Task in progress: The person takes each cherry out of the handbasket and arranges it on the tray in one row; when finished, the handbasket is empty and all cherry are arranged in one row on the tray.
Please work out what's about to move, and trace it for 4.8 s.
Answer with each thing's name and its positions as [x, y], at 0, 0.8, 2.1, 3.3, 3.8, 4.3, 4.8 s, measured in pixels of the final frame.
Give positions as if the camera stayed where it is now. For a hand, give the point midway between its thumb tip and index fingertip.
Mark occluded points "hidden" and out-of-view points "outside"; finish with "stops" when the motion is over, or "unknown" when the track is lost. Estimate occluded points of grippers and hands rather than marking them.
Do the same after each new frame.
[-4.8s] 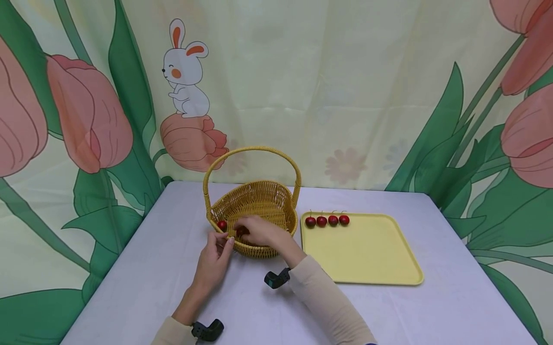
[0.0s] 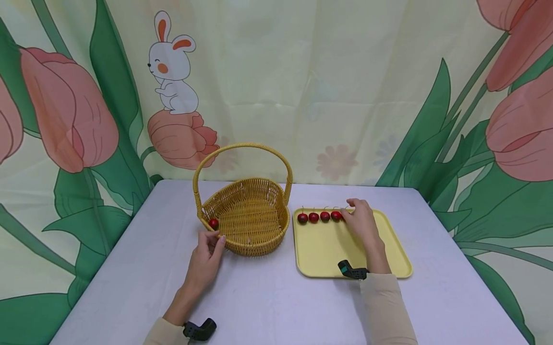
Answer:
red cherry: [213, 223] [213, 223] [213, 223] [213, 223] [217, 225] [223, 226] [232, 218]
right hand: [348, 206] [334, 202] [251, 207] [214, 226] [216, 230] [224, 229] [231, 221]

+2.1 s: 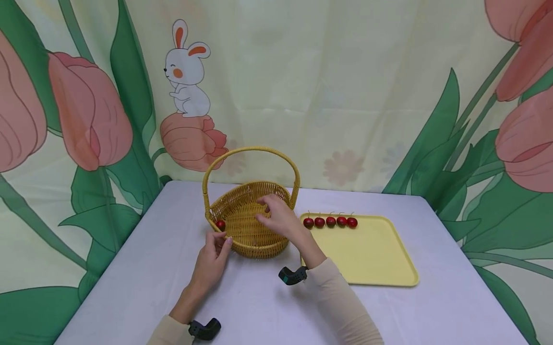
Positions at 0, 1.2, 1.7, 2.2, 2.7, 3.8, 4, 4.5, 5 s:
red cherry: [220, 224] [220, 224] [224, 226] [230, 227] [239, 220] [265, 220] [271, 220] [286, 216] [307, 204]
right hand: [258, 210] [221, 227] [222, 231] [230, 231] [238, 223] [264, 225] [269, 224] [284, 220] [309, 207]

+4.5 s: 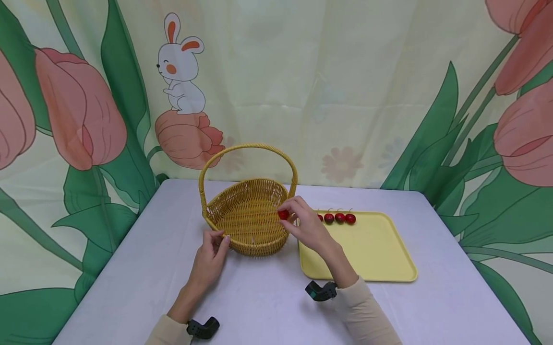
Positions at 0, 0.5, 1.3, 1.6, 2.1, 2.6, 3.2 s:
red cherry: [283, 214] [305, 202] [357, 201] [365, 206] [366, 215] [363, 221] [363, 220]
right hand: [282, 218] [306, 204] [355, 200] [364, 205] [367, 216] [366, 221] [366, 216]

